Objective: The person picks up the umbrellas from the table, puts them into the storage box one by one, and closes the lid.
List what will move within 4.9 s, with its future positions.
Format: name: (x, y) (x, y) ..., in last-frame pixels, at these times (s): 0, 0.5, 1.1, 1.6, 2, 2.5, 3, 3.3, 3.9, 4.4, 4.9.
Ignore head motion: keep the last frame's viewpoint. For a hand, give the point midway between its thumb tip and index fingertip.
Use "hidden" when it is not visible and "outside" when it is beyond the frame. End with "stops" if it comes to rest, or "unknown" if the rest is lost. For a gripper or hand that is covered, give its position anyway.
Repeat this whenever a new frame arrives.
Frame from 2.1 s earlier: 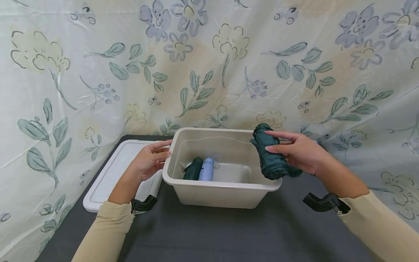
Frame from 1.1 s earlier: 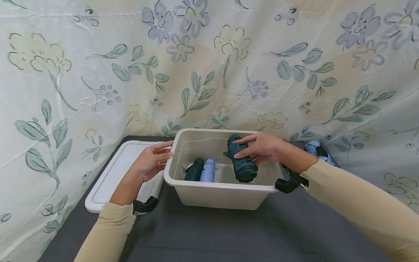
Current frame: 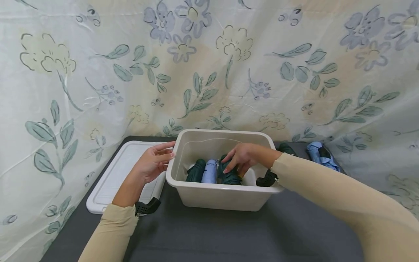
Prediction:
light blue folded umbrella with black patch: (322, 156) (322, 156) (322, 156) (322, 156) (322, 156) (322, 156) (322, 156) (322, 156) (322, 156) (324, 161) (322, 168)
right hand: (225, 168) (228, 164) (240, 150) (252, 143) (272, 136) (300, 140) (316, 142) (322, 141) (321, 147) (318, 152) (313, 156)

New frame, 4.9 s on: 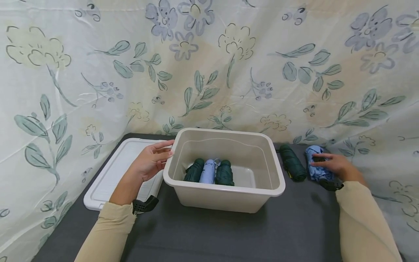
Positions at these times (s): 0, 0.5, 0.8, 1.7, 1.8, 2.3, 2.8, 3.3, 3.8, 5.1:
light blue folded umbrella with black patch: (318, 164) (319, 165) (319, 164) (320, 165) (320, 165) (322, 166) (323, 167) (324, 159) (323, 159) (325, 151)

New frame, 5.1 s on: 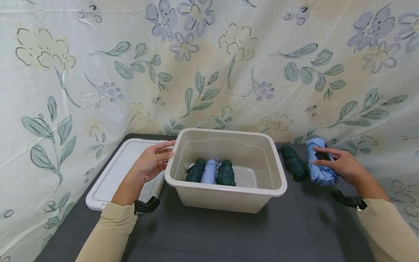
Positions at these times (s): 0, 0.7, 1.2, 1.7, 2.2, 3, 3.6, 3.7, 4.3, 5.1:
light blue folded umbrella with black patch: (321, 162) (309, 162) (299, 159) (277, 156) (260, 155) (247, 158) (242, 164) (242, 164) (240, 170) (243, 177)
right hand: (316, 156) (304, 153) (293, 149) (271, 146) (254, 145) (241, 150) (236, 156) (236, 157) (233, 165) (241, 160)

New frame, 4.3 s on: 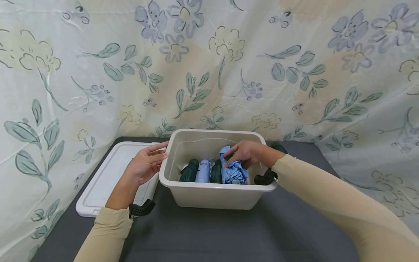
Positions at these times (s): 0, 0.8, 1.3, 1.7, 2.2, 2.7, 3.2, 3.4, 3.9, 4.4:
dark green folded umbrella with yellow tag: (279, 148) (279, 148) (279, 148) (279, 148) (279, 148) (279, 148) (279, 148) (279, 148) (285, 163) (287, 169)
right hand: (225, 162) (232, 157) (239, 143) (250, 133) (267, 130) (282, 137) (286, 145) (285, 149) (281, 156) (280, 158)

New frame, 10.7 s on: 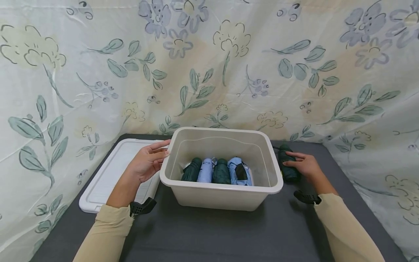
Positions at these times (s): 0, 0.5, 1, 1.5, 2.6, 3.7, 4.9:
dark green folded umbrella with yellow tag: (288, 164) (287, 166) (289, 167) (292, 168) (294, 162) (286, 154) (251, 156)
right hand: (287, 159) (286, 160) (289, 161) (292, 160) (294, 153) (286, 144) (246, 148)

